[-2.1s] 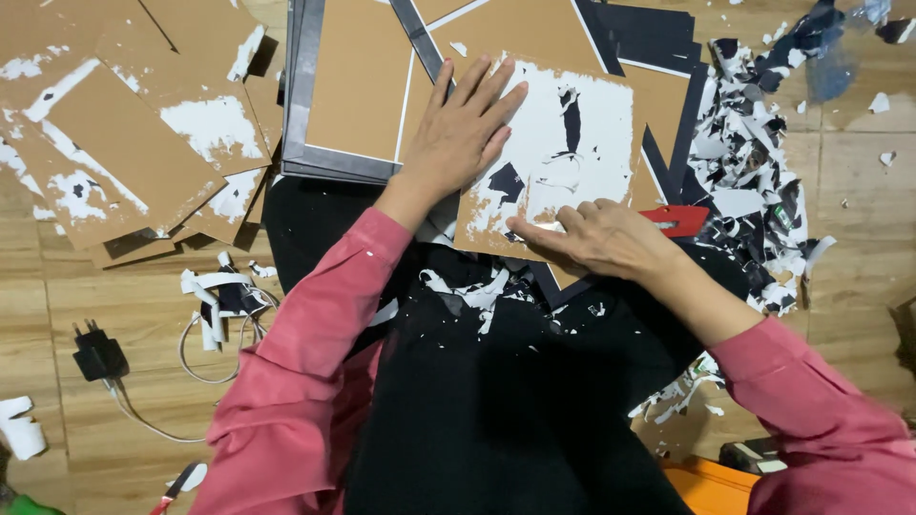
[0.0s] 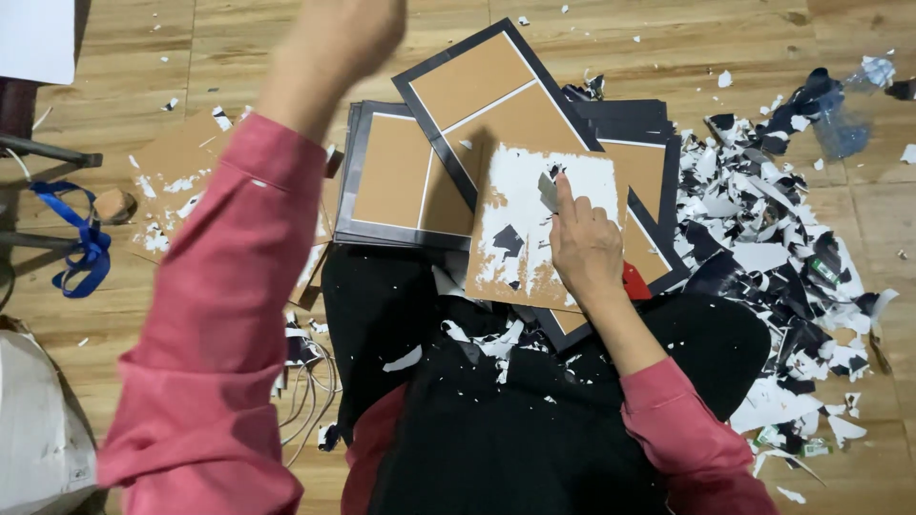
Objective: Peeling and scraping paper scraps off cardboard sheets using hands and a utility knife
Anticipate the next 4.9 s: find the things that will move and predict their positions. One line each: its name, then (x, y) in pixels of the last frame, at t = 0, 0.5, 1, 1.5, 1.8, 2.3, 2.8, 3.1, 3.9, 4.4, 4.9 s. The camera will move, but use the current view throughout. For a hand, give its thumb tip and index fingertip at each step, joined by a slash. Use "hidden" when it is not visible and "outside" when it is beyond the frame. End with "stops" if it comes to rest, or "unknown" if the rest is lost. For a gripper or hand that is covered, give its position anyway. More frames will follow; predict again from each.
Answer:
red utility knife: (601, 246) (601, 244) (599, 244) (600, 243) (616, 266) (614, 329) (646, 312) (646, 303) (605, 332) (599, 336) (599, 325)
right hand: (555, 219)/(561, 176) (556, 219)/(562, 177) (556, 220)/(560, 178) (555, 213)/(556, 178) (558, 246)/(553, 213) (581, 306)/(610, 264) (612, 292)/(636, 253) (619, 281)/(641, 247) (579, 290)/(588, 259) (554, 298)/(557, 261) (555, 292)/(553, 254)

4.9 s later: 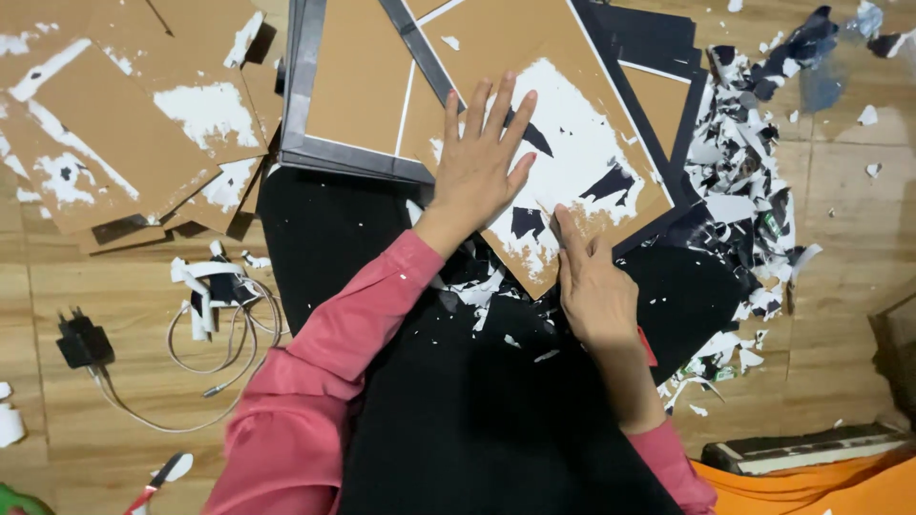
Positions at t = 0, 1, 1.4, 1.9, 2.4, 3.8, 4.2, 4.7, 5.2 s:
red utility knife: (607, 295) (605, 300) (604, 298) (605, 295) (615, 291) (621, 279) stops

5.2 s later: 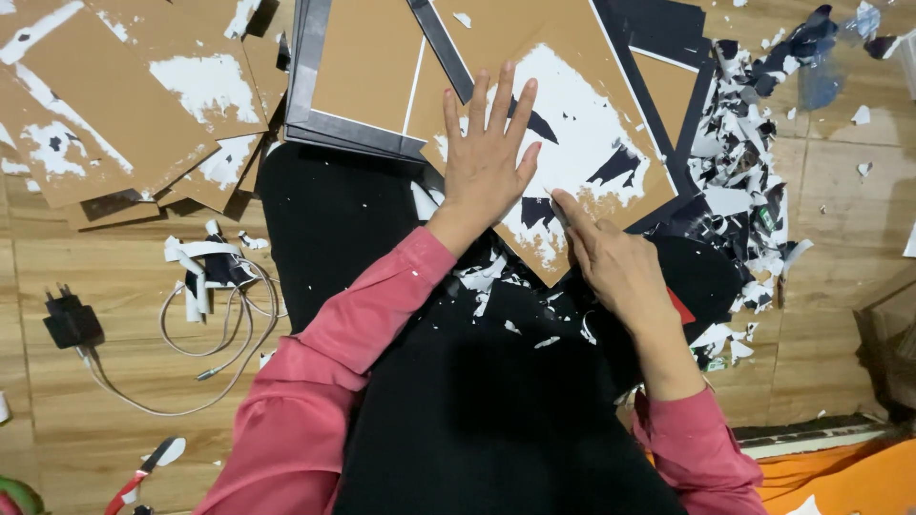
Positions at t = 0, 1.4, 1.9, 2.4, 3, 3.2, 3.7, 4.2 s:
square cardboard sheet with white paper residue: (552, 162) (545, 168) (545, 172) (556, 181) (551, 161) stops
red utility knife: (627, 265) (627, 249) (622, 247) (604, 308) (584, 255) (593, 234) (592, 230) (700, 163)
left hand: (539, 142)/(534, 79) (562, 273)/(577, 214) (478, 233)/(484, 223) (479, 186)/(478, 178) (473, 185)/(481, 183) (473, 186)/(482, 183) (476, 187)/(486, 189) (479, 188)/(484, 195)
right hand: (569, 235)/(559, 190) (614, 208)/(606, 166) (609, 209)/(610, 175) (569, 270)/(574, 220) (515, 219)/(489, 180) (530, 191)/(512, 145) (509, 200)/(493, 160) (680, 131)/(686, 75)

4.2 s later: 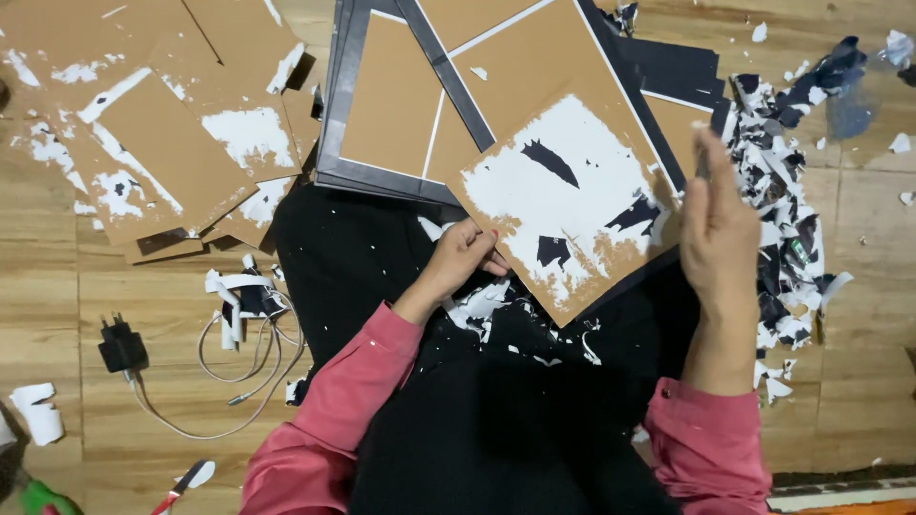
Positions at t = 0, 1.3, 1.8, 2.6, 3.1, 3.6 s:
square cardboard sheet with white paper residue: (567, 203) (306, 107) (233, 127) (364, 134) outside outside
red utility knife: (713, 215) (892, 32) (833, 96) (761, 176) (542, 161) (876, 140)
left hand: (497, 231)/(501, 237) (218, 221)/(232, 231) (150, 239)/(188, 261) (264, 199)/(289, 235) (31, 263)/(17, 238) (35, 281)/(10, 264)
right hand: (691, 183)/(694, 131) outside unknown

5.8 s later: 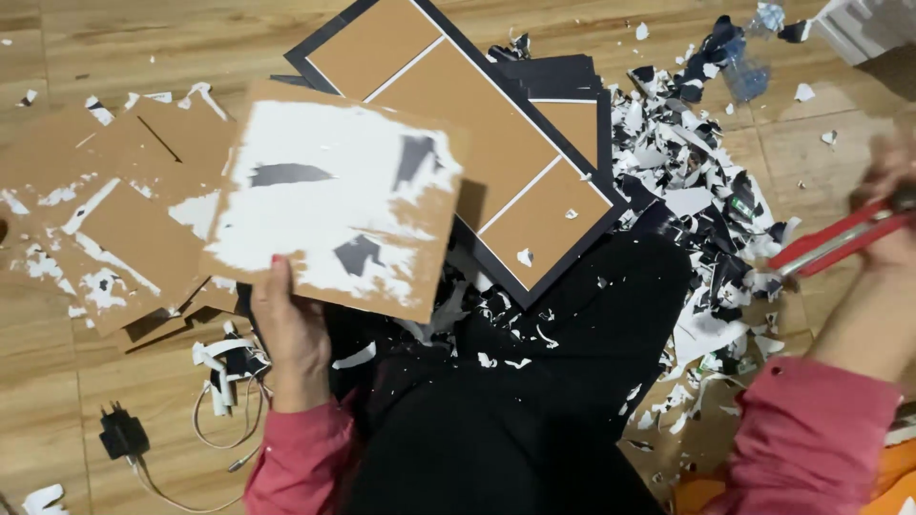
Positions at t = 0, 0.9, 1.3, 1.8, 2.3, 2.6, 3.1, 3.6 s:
square cardboard sheet with white paper residue: (338, 200) (486, 219) (488, 220) (488, 223) (406, 166) (459, 206) (562, 166) (485, 236)
red utility knife: (863, 229) (608, 354) (601, 342) (597, 342) (597, 343) (602, 337) (663, 299) (617, 334)
left hand: (278, 264)/(281, 258) (454, 161)/(428, 113) (545, 291)/(530, 231) (534, 299)/(552, 283) (293, 170)/(299, 148) (358, 171)/(370, 175) (378, 144)/(403, 130) (390, 248)/(437, 266)
right hand: (903, 165)/(906, 170) (563, 323)/(565, 285) (595, 296)/(585, 274) (587, 296)/(573, 281) (593, 291)/(573, 278) (608, 279)/(581, 268) (659, 260)/(667, 246) (573, 313)/(555, 299)

